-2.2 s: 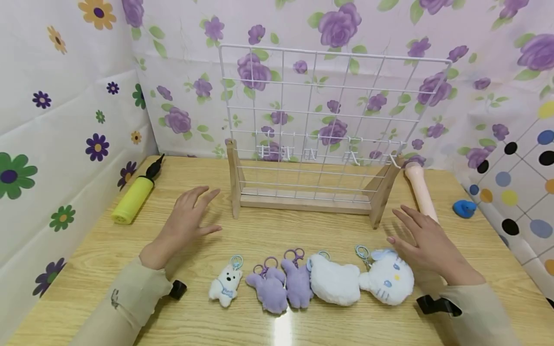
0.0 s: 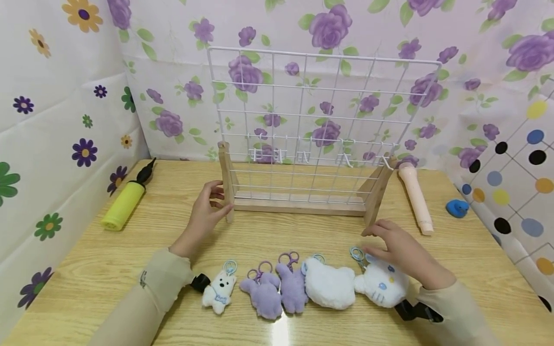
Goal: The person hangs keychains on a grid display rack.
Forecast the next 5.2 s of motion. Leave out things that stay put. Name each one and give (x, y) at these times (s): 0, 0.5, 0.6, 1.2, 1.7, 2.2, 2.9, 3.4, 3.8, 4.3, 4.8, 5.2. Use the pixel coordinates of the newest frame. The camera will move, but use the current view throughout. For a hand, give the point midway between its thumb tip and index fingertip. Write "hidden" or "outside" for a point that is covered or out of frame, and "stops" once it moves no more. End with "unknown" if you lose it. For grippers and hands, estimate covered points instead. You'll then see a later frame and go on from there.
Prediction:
white cat head plush keychain: (383, 283) (383, 283) (383, 283) (379, 286) (379, 286) (385, 285) (384, 269) (377, 229) (382, 225) (383, 212) (382, 198) (375, 199)
right hand: (357, 241) (352, 248) (352, 250) (352, 252) (355, 253) (365, 246) (382, 232) (384, 211) (389, 200) (391, 181) (390, 168) (386, 168)

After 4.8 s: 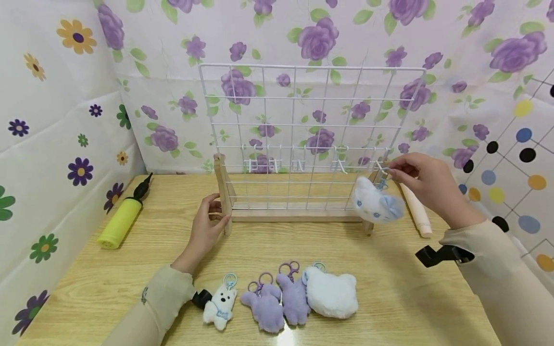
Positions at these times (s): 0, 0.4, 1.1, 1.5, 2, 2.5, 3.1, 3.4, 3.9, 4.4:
right hand: (383, 172) (380, 172) (383, 168) (393, 162) (380, 187) (354, 226) (333, 248) (325, 255) (317, 262) (315, 264)

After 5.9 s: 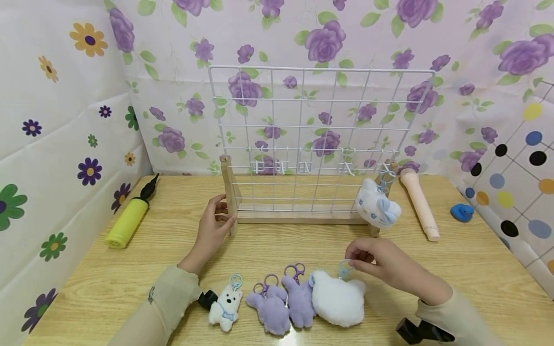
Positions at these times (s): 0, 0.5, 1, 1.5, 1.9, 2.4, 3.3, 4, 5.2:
white cat head plush keychain: (338, 299) (347, 291) (344, 271) (342, 247) (345, 224) (343, 211) (339, 203) stops
right hand: (342, 260) (350, 258) (350, 240) (348, 217) (351, 193) (350, 176) (347, 172) (351, 168) (337, 208)

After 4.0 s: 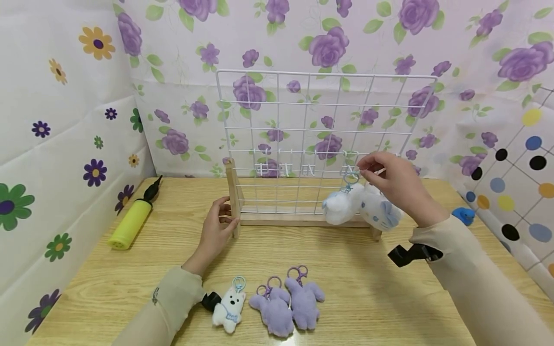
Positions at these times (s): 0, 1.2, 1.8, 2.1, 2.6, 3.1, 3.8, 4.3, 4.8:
right hand: (355, 170) (341, 210) (316, 241) (306, 251) (296, 265) (290, 270) stops

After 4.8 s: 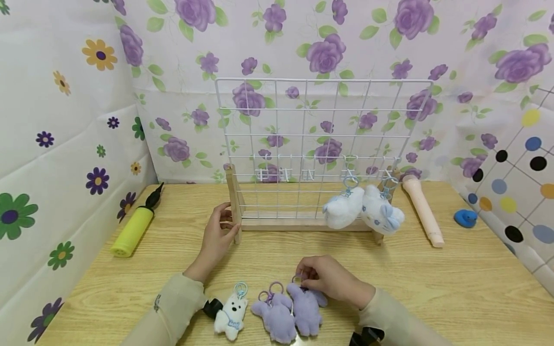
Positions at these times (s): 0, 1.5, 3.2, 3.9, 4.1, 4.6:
purple plush keychain: (306, 309) (300, 277) (309, 205) stops
right hand: (295, 277) (300, 252) (310, 180) (309, 179) (311, 177) (314, 177)

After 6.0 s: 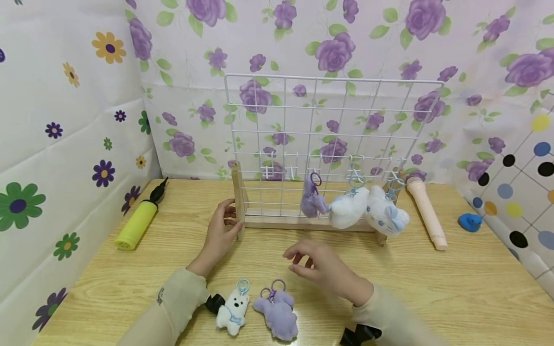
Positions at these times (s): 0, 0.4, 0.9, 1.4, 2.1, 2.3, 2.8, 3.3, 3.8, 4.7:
purple plush keychain: (279, 315) (279, 315) (279, 315) (279, 316) (279, 316) (279, 316) (284, 311) (286, 302) (289, 273) (292, 231)
right hand: (284, 259) (277, 274) (273, 281) (275, 281) (278, 281) (279, 281) (282, 273) (285, 267) (289, 250) (292, 203)

